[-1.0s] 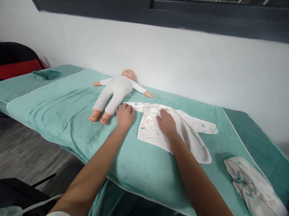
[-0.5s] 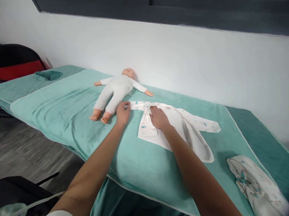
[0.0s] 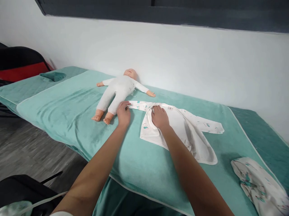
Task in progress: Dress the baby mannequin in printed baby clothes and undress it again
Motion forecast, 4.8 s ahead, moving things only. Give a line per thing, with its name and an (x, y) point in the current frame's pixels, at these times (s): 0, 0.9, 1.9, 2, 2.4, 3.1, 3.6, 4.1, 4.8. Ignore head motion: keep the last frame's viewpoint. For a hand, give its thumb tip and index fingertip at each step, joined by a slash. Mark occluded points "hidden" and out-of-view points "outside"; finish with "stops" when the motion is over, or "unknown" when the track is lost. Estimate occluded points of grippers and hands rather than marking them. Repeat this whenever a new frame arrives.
left hand: (127, 107)/(131, 104) (142, 111)/(144, 104) (154, 136)/(156, 129) (151, 133)/(153, 131) (133, 123)/(132, 125) (138, 129)/(139, 127) (134, 124)/(134, 125) (134, 123)/(135, 124) (137, 126)/(138, 125)
right hand: (153, 111)/(152, 107) (155, 111)/(151, 103) (155, 112)/(151, 108) (154, 112)/(151, 107) (152, 113)/(153, 109) (149, 124)/(144, 124) (138, 147)/(139, 132) (153, 142)/(152, 145) (154, 128)/(151, 127)

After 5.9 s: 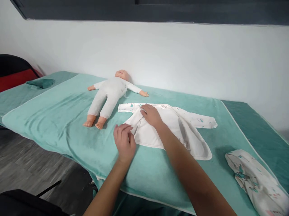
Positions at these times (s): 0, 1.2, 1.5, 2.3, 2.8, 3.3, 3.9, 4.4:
left hand: (129, 132)/(132, 128) (120, 124)/(121, 122) (133, 132)/(135, 131) (148, 141)/(143, 146) (147, 140)/(142, 145) (146, 140)/(142, 146) (154, 143)/(151, 146) (200, 158)/(195, 147)
right hand: (142, 110)/(140, 108) (137, 120)/(138, 111) (139, 119)/(143, 110) (166, 118)/(168, 111) (157, 113)/(160, 107) (155, 136)/(157, 124) (195, 117)/(192, 117) (191, 118)/(193, 122)

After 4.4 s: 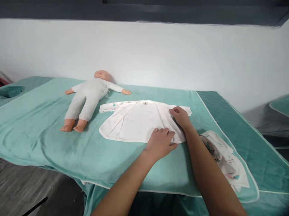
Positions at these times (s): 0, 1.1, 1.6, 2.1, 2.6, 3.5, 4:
baby mannequin with white body: (93, 89) (93, 89) (93, 89) (94, 88) (98, 89) (145, 114) (148, 115)
left hand: (177, 143)/(173, 134) (178, 149)/(175, 156) (120, 122)/(124, 124) (82, 92)/(84, 94) (86, 90)/(93, 93) (136, 117)/(139, 117) unknown
right hand: (170, 109)/(172, 112) (163, 116)/(162, 109) (157, 107)/(159, 102) (106, 77)/(113, 77) (102, 73)/(108, 77) (144, 95)/(145, 91) (121, 109)/(123, 106)

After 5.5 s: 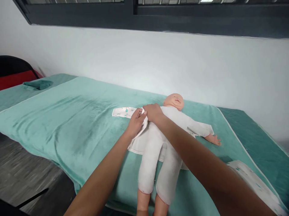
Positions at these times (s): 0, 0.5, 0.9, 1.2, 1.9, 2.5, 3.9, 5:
baby mannequin with white body: (168, 129) (168, 125) (159, 121) (155, 120) (155, 125) (154, 120) stops
printed baby shirt: (158, 138) (163, 136) (161, 131) (160, 130) (158, 130) (160, 130) (156, 124) (154, 123)
left hand: (146, 110)/(144, 114) (145, 111)/(145, 114) (147, 100)/(147, 103) (150, 98)/(151, 101) (168, 109)/(170, 110) (180, 117)/(185, 116) (160, 104)/(164, 104) (156, 105)/(159, 101)
right hand: (145, 112)/(145, 112) (187, 121)/(188, 119) (175, 118)/(174, 111) (169, 118)/(167, 110) (197, 119)/(198, 118) (197, 118)/(195, 121) (167, 140)/(166, 131) (163, 143)/(161, 148)

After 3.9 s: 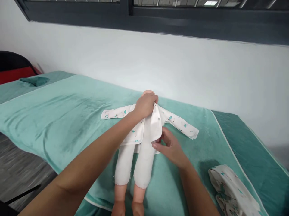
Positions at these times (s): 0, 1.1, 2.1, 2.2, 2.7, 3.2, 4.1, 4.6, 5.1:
baby mannequin with white body: (144, 122) (144, 122) (144, 122) (144, 122) (144, 122) (144, 122) (146, 122) (154, 112) (154, 113)
printed baby shirt: (148, 125) (142, 125) (142, 124) (142, 124) (142, 124) (144, 124) (143, 124) (152, 113) (154, 114)
left hand: (151, 105)/(155, 105) (147, 106)/(151, 102) (108, 117)/(107, 110) (108, 116)/(108, 110) (103, 113)/(104, 108) (105, 115)/(110, 113) (133, 117)/(134, 112) (143, 107)/(142, 103) (139, 114)/(138, 109)
right hand: (152, 141)/(153, 132) (148, 144)/(147, 149) (170, 126)/(171, 128) (171, 127)/(172, 127) (187, 126)/(190, 126) unknown

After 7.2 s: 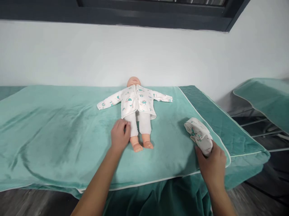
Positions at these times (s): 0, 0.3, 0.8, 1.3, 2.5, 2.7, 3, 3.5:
printed baby pants: (199, 135) (180, 130) (146, 129) (135, 129) (99, 110) (103, 103) (92, 97) (73, 96)
left hand: (128, 122)/(128, 127) (137, 137)/(136, 142) (148, 144)/(143, 124) (134, 129)/(128, 122) unknown
right hand: (199, 143)/(209, 137) (181, 137)/(183, 133) (149, 130)/(152, 127) (147, 127)/(136, 115) (120, 94)/(119, 85) unknown

